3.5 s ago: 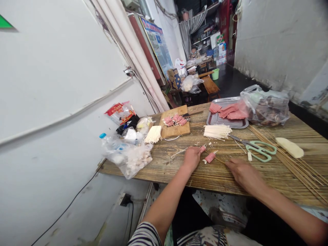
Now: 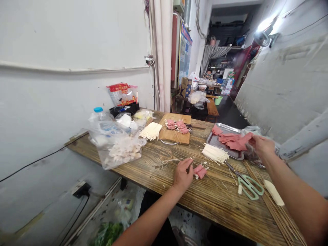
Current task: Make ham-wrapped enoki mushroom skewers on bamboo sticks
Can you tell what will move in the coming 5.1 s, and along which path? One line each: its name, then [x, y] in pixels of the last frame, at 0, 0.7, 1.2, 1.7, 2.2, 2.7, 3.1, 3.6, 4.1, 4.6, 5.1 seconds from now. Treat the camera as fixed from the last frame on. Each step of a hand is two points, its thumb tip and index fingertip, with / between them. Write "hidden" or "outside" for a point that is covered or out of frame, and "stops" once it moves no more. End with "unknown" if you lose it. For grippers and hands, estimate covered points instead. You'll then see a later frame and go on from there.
pink ham slice: [246, 139] [179, 177] [179, 179] [179, 178] [179, 178] [178, 177] [178, 178] [178, 178] [178, 178] [178, 178] [181, 179]
small bunch of enoki mushrooms: hidden hidden hidden hidden hidden hidden hidden hidden hidden [211, 147] [229, 145]
left hand: [190, 166]/[195, 160] [159, 169]/[162, 163] [178, 189]/[182, 182] [174, 185]/[180, 178] [174, 185]/[179, 178] [174, 185]/[179, 178] [174, 185]/[179, 179] [174, 185]/[178, 179] [174, 185]/[179, 180] [174, 185]/[179, 180] [186, 168]/[191, 165]
right hand: [253, 134]/[245, 136] [183, 184]/[178, 186] [229, 147]/[229, 148] [220, 143]/[220, 144] [208, 151]/[212, 152] [208, 151]/[209, 151] [208, 151]/[210, 152] [209, 150]/[211, 153] [206, 149]/[209, 150] [209, 148]/[210, 149] [231, 139]/[230, 140]

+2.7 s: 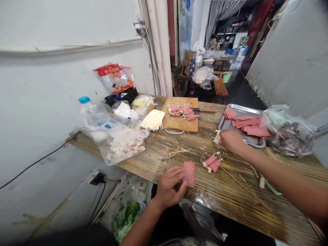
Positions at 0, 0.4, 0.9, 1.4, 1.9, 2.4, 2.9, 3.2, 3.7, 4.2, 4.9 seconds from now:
small bunch of enoki mushrooms: hidden hidden hidden hidden [225, 135] [255, 134] [281, 160] [278, 170] [247, 175] [226, 175] [190, 175]
left hand: [185, 182]/[190, 175] [185, 182]/[190, 176] [184, 183]/[189, 177] [184, 183]/[190, 177] [185, 183]/[190, 178] [199, 166]/[205, 162] [275, 165]/[269, 171] [270, 173]/[263, 178] [256, 180]/[248, 180] [224, 172]/[227, 166] [191, 174]/[191, 170]
right hand: [222, 140]/[223, 139] [222, 140]/[223, 140] [223, 138]/[225, 141] [220, 137]/[222, 138] [223, 136]/[225, 137] [259, 127]/[254, 127] [299, 164]/[281, 156] [293, 177]/[282, 162] [251, 176]/[248, 181] [232, 182]/[229, 179] [191, 175]/[194, 175]

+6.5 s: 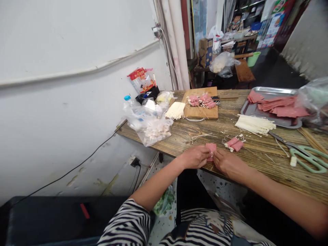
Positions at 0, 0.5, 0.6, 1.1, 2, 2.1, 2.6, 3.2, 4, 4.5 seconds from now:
left hand: [212, 160]/[212, 159] [213, 160]/[212, 158] [212, 159]/[213, 158] [213, 157]/[214, 156] [210, 152]/[211, 154] [210, 153]/[210, 155] [213, 158]/[213, 155] [214, 156]/[211, 156] [207, 153]/[208, 152] [211, 155]/[207, 153]
right hand: [216, 162]/[214, 161] [215, 162]/[214, 160] [216, 162]/[213, 159] [215, 153]/[214, 158] [216, 151]/[214, 156] [215, 152]/[213, 157] [214, 155]/[211, 160] stops

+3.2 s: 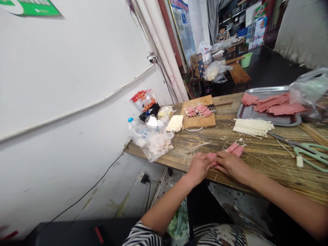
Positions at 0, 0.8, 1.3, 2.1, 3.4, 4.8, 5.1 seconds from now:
left hand: [215, 164]/[213, 165] [209, 162]/[210, 161] [213, 164]/[209, 162] [211, 165]/[209, 164] [211, 162]/[208, 164] stops

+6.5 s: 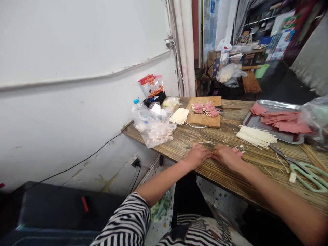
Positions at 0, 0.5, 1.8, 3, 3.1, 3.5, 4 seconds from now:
ham-wrapped enoki roll: [239, 154] hidden [231, 171] [231, 171] [232, 171] [231, 171] [229, 169]
ham-wrapped enoki roll: [235, 150] [233, 152] [227, 167] [227, 166] [228, 166] [227, 166] [225, 164]
left hand: [213, 156]/[212, 156] [214, 156]/[217, 155] [215, 155]/[218, 155] [217, 155]/[219, 156] [218, 155]/[219, 156] stops
right hand: [209, 154]/[215, 161] [233, 156]/[229, 156] [260, 198]/[252, 188] [260, 196]/[251, 187] [260, 196]/[251, 188] [260, 194]/[249, 187] [256, 190]/[247, 185]

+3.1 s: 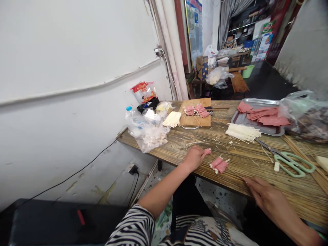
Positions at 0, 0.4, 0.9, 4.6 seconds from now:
pair of bamboo skewers: [237, 176] [237, 175] [234, 173] [241, 182]
left hand: [209, 153]/[211, 153] [211, 153]/[211, 154] [211, 152]/[212, 154] [218, 163]/[215, 152]
right hand: [249, 187]/[241, 180] [248, 185]/[240, 180] [245, 182]/[238, 178] [282, 222]/[264, 200]

